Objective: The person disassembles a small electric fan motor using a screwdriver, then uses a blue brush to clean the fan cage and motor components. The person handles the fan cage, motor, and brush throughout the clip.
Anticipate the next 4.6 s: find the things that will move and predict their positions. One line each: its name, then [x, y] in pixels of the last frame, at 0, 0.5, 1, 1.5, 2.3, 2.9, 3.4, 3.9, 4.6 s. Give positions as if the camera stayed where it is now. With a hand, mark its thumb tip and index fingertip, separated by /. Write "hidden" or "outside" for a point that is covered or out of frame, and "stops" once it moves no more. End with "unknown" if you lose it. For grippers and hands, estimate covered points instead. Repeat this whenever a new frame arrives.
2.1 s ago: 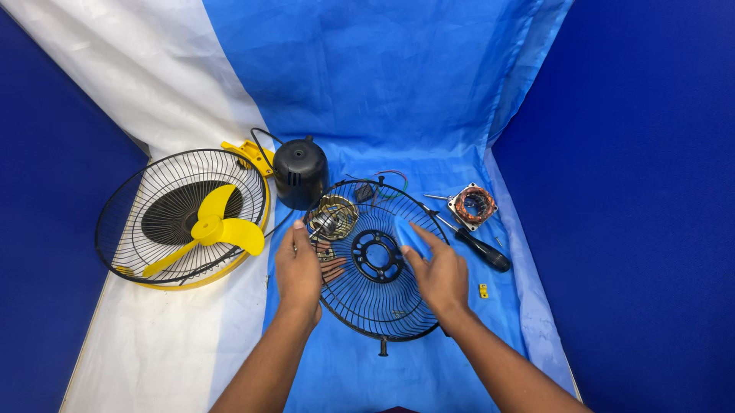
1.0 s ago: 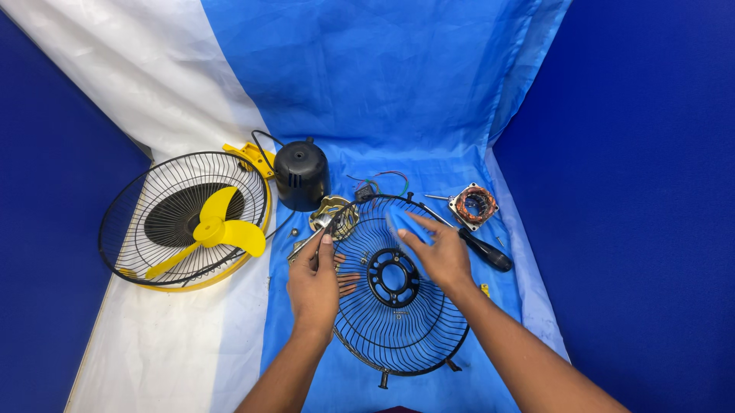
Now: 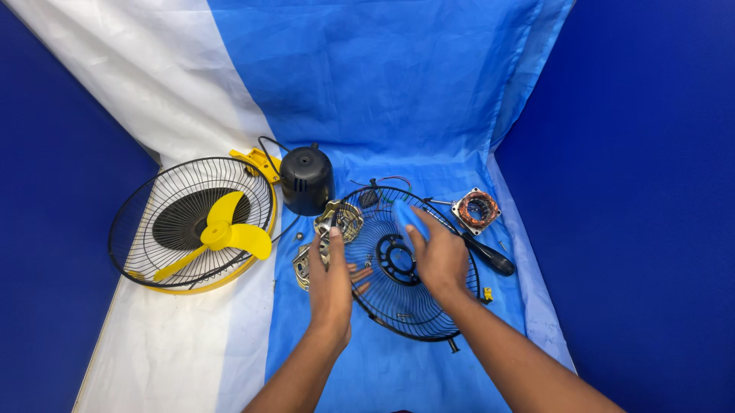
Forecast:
black wire fan cage half with open hub: [400, 260] [416, 269] [399, 266] [393, 268] [392, 260] [384, 250] [389, 257] [388, 262] [396, 272]
blue scrub brush: [412, 226] [412, 216] [437, 257] [419, 278] [424, 239] [406, 280] [404, 246] [404, 244] [358, 271]
left hand: [332, 234]/[321, 237] [359, 229]/[378, 249] [338, 226]/[348, 225] [332, 234]/[333, 237] [332, 230]/[342, 234] [330, 236]/[327, 227] [331, 230]/[335, 228] [316, 224]/[339, 231] [313, 229]/[344, 241]
right hand: [405, 228]/[412, 207] [409, 226]/[404, 204] [432, 242]/[441, 229] [413, 267]/[422, 253] [422, 238]/[426, 217] [411, 264]/[431, 247] [393, 252]/[403, 220] [391, 246]/[400, 213] [360, 284]/[353, 246]

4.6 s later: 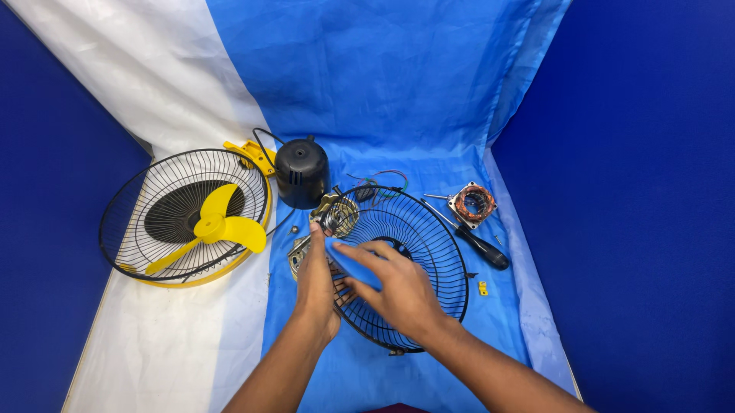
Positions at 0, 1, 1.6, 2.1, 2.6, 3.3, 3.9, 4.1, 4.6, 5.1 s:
black wire fan cage half with open hub: [394, 266] [400, 275] [402, 277] [400, 281] [402, 281] [407, 283] [403, 279] [401, 279] [397, 274] [387, 268]
blue scrub brush: [356, 265] [404, 259] [421, 270] [418, 273] [403, 259] [411, 272] [437, 248] [433, 285] [434, 301] [426, 294]
left hand: [310, 222]/[342, 234] [325, 226]/[349, 235] [331, 235]/[365, 240] [330, 230]/[359, 243] [335, 229]/[373, 245] [336, 234]/[376, 249] [327, 231]/[371, 243] [323, 231]/[370, 245] [304, 236]/[369, 250] [339, 251]/[384, 259]
right hand: [358, 278]/[351, 239] [386, 260]/[399, 211] [403, 264]/[411, 244] [397, 265]/[403, 250] [390, 267]/[398, 237] [393, 272]/[407, 248] [414, 238]/[437, 210] [408, 283]/[429, 263] [409, 290]/[424, 289] [400, 284]/[403, 281]

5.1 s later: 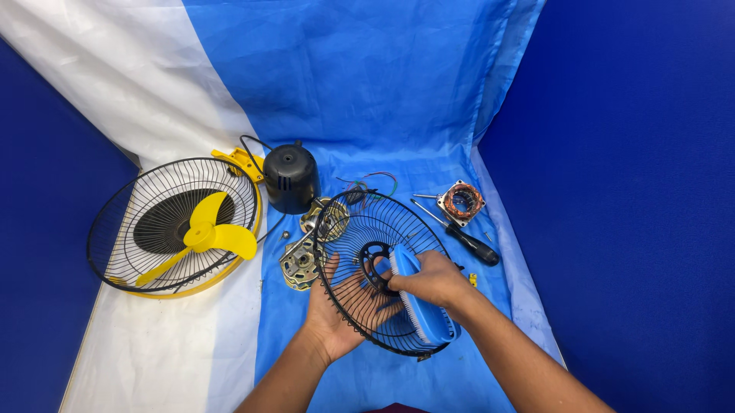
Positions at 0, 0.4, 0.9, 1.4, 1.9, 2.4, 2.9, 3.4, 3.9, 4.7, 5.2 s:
black wire fan cage half with open hub: [380, 271] [366, 278] [364, 281] [385, 281] [403, 282] [414, 290] [413, 291] [407, 297] [397, 291] [389, 275] [386, 279]
blue scrub brush: [420, 295] [409, 301] [425, 295] [407, 254] [402, 246] [412, 243] [429, 244] [394, 249] [381, 228] [368, 221] [373, 221]
left hand: [331, 255]/[377, 261] [343, 256]/[362, 257] [307, 235]/[354, 246] [311, 247]/[331, 250] [325, 275]/[338, 273] [336, 281]/[331, 294] [351, 294]/[335, 295] [364, 247]/[361, 260] [342, 221]/[355, 226] [325, 205]/[343, 217] [325, 209]/[344, 215]
right hand: [394, 286]/[397, 283] [384, 299]/[389, 286] [400, 277]/[418, 275] [383, 246]/[408, 220] [393, 254]/[402, 224] [402, 254]/[414, 222] [424, 256]/[432, 224] [393, 271]/[387, 236] [383, 247]/[384, 217] [371, 240]/[376, 224] [370, 233]/[378, 217]

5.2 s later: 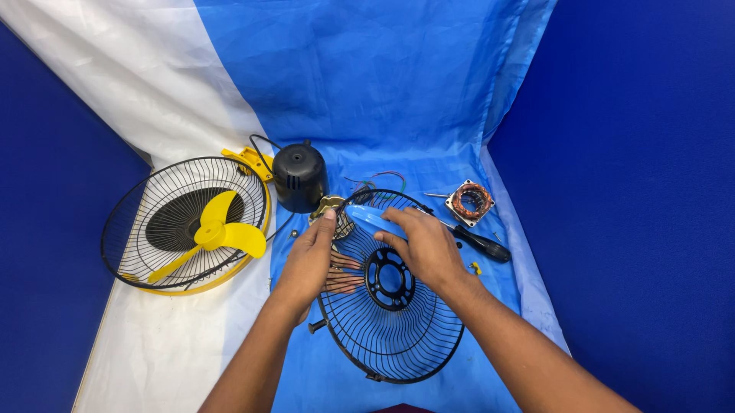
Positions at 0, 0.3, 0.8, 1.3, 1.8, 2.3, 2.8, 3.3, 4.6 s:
black wire fan cage half with open hub: [390, 282] [387, 291] [380, 244] [395, 267] [394, 285] [385, 268] [386, 271] [386, 250] [372, 254]
blue scrub brush: [378, 224] [380, 218] [411, 195] [392, 210] [378, 227] [386, 215] [400, 208] [387, 199] [383, 218]
left hand: [330, 211]/[349, 217] [338, 212]/[351, 224] [299, 210]/[298, 192] [334, 239]/[321, 212] [366, 214]/[351, 218] [329, 208]/[342, 205] [325, 206]/[337, 194] [308, 202]/[323, 200] [320, 179]/[312, 208]
right hand: [374, 235]/[383, 219] [386, 233]/[389, 215] [404, 208]/[418, 201] [388, 225]/[398, 210] [377, 249]/[382, 234] [384, 233]/[394, 214] [394, 222]/[401, 204] [388, 221]/[399, 201] [379, 238]/[387, 225]

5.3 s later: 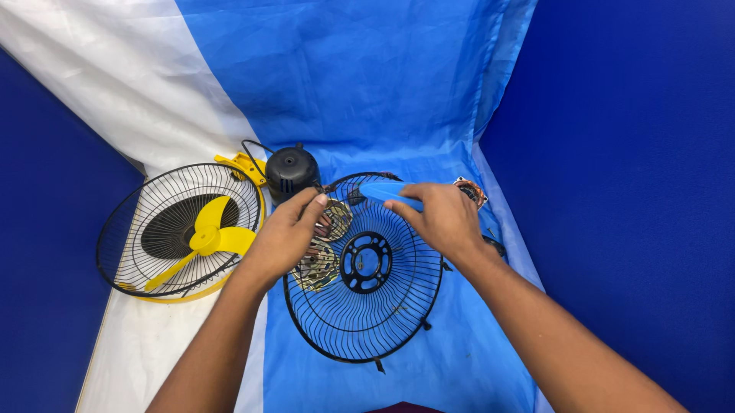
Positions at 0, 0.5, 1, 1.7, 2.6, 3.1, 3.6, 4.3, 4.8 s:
black wire fan cage half with open hub: [365, 264] [367, 290] [349, 279] [362, 259] [385, 282] [363, 279] [374, 287] [373, 264] [350, 254]
blue scrub brush: [393, 194] [388, 230] [398, 205] [376, 199] [357, 239] [406, 228] [371, 206] [373, 212] [382, 233]
left hand: [322, 202]/[328, 209] [321, 219]/[322, 211] [304, 205]/[308, 205] [305, 200]/[313, 198] [335, 221]/[329, 227] [309, 223]/[316, 209] [323, 212]/[335, 211] [318, 205]/[331, 195] [276, 211]/[277, 189]
right hand: [387, 208]/[402, 203] [377, 242]/[392, 234] [393, 222]/[404, 214] [375, 216]/[387, 207] [360, 258]/[368, 242] [396, 243]/[408, 235] [371, 232]/[379, 218] [366, 227]/[376, 222] [377, 242]/[390, 247]

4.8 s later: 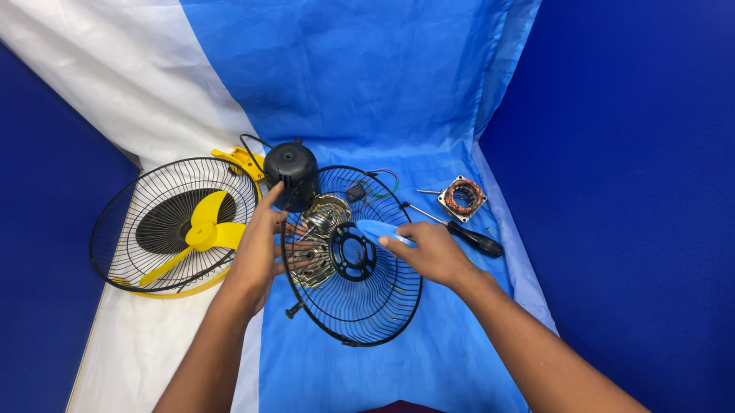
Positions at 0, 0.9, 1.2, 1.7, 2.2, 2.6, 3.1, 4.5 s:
black wire fan cage half with open hub: [353, 254] [369, 273] [344, 251] [378, 267] [364, 264] [335, 229] [364, 240] [379, 229]
blue scrub brush: [385, 233] [351, 218] [409, 232] [370, 197] [405, 211] [390, 260] [389, 200] [380, 195]
left hand: [280, 208]/[281, 187] [323, 196]/[333, 203] [290, 188]/[302, 188] [323, 194]/[340, 208] [309, 191]/[323, 195] [271, 169]/[285, 168] [290, 185]/[309, 186] [290, 192]/[311, 188]
right hand: [380, 242]/[392, 247] [354, 234]/[364, 217] [406, 241]/[416, 226] [367, 214]/[374, 200] [405, 225]/[413, 210] [388, 266]/[395, 250] [382, 203]/[396, 199] [371, 201]/[386, 199]

